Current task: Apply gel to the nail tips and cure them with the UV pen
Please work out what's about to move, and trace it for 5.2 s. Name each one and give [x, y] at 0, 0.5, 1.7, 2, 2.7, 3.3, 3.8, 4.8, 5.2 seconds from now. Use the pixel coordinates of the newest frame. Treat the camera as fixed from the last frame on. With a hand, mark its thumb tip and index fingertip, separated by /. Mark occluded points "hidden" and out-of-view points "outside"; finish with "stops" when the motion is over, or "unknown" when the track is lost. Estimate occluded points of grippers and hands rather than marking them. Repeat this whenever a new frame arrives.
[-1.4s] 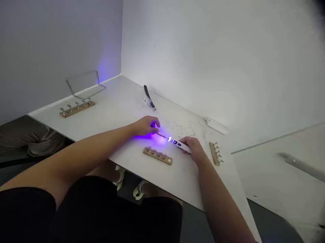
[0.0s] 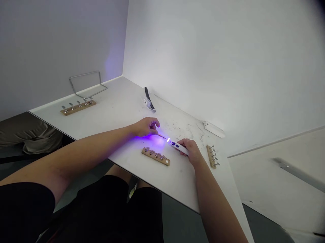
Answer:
rose-gold holder stick: [160, 136] [159, 135] [160, 136] [160, 134] [161, 132] [158, 130] [157, 124] stops
metal stand with pinkish nail tip: [166, 138] [165, 138] [166, 139] [167, 136] [167, 134] [163, 130] [161, 124] [163, 122] [164, 121]
left hand: [157, 133]/[158, 128] [157, 134]/[159, 127] [157, 133]/[159, 128] [157, 131]/[158, 126] [156, 129]/[157, 125] [156, 126]/[157, 123] [153, 121]/[154, 121] [154, 119]/[155, 119] [155, 119]/[156, 119]
right hand: [185, 139]/[176, 145] [184, 139]/[177, 145] [184, 139]/[177, 146] [186, 138]/[177, 143] [180, 138]/[181, 139] [196, 139]/[192, 137] [197, 137]/[197, 135] [166, 127]/[167, 119] [166, 124]/[168, 118]

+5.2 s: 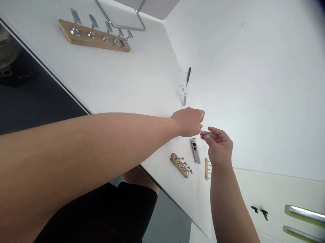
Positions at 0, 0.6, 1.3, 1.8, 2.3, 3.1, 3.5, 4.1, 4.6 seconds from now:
rose-gold holder stick: [202, 132] [204, 130] [205, 129] [207, 129] [209, 128] [202, 126] [201, 128] stops
metal stand with pinkish nail tip: [207, 133] [208, 132] [209, 131] [212, 130] [217, 132] [192, 177] [190, 174] [189, 174] [188, 176]
right hand: [205, 135]/[209, 129] [208, 133]/[210, 126] [207, 132]/[212, 123] [213, 132]/[218, 121] [217, 131]/[223, 124] [193, 178]/[196, 164] [191, 177]/[190, 162] [192, 177]/[188, 165] [191, 177]/[188, 161]

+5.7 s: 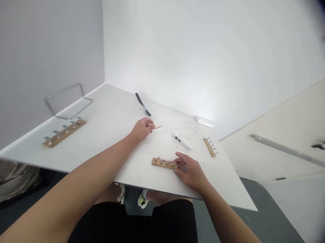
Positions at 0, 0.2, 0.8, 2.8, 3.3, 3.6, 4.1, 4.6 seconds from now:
rose-gold holder stick: [156, 128] [156, 127] [157, 128] [102, 153] [61, 200] [70, 191] [141, 143] [156, 128]
wooden rack with pinkish nail tips: [166, 164] [170, 166] [229, 161] [219, 151] stops
wooden rack with grey nail tips: [64, 134] [64, 134] [64, 134] [64, 134] [68, 131] [90, 134] [163, 162] [169, 166]
left hand: [155, 126]/[152, 125] [155, 126]/[152, 125] [157, 127]/[153, 126] [90, 152]/[92, 149] [42, 203]/[51, 195] [57, 190]/[57, 186] [140, 143]/[135, 140] [157, 127]/[152, 127]
right hand: [178, 169]/[176, 154] [182, 173]/[181, 157] [233, 169]/[242, 164] unknown

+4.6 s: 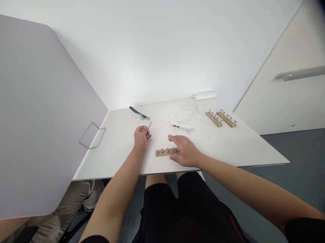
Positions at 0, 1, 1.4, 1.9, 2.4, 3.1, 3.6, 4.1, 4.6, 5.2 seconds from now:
rose-gold holder stick: [149, 127] [151, 127] [152, 127] [150, 126] [142, 139] [142, 142] [148, 142] [155, 145] [149, 144] [150, 120]
metal stand with grey nail tip: [157, 152] [155, 152] [156, 150] [156, 150] [157, 151] [155, 150] [155, 151] [155, 149] [158, 140] [170, 123]
left hand: [148, 127]/[146, 128] [148, 127]/[148, 128] [149, 126]/[148, 128] [147, 126]/[148, 128] [147, 143]/[147, 143] [148, 151]/[147, 145] [152, 154]/[153, 145] [154, 152]/[154, 150] [153, 153]/[152, 147] [147, 123]/[150, 128]
right hand: [172, 156]/[167, 137] [159, 151]/[150, 144] [159, 150]/[150, 144] [160, 150]/[151, 142] [160, 151]/[151, 142] [159, 150]/[151, 141] [157, 150]/[153, 139] [157, 149]/[153, 138] [157, 142]/[159, 128] [169, 125]/[173, 113]

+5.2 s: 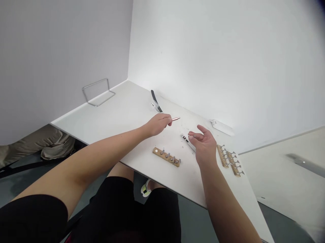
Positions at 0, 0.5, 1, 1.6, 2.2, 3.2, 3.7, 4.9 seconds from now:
rose-gold holder stick: [174, 119] [185, 136] [186, 139] [169, 122] [172, 127] [169, 132] stops
metal stand with grey nail tip: [192, 136] [197, 140] [195, 140] [175, 120] [178, 126] [175, 134] stops
left hand: [170, 120]/[169, 127] [180, 135]/[175, 140] [181, 138]/[176, 142] [166, 121]/[162, 127] [169, 126]/[165, 131] [166, 131]/[165, 134] [165, 130]/[165, 132] [163, 130]/[165, 131]
right hand: [190, 137]/[198, 128] [196, 139]/[199, 131] [193, 140]/[202, 131] [187, 141]/[189, 139] [192, 139]/[190, 138] [192, 139]/[184, 141] stops

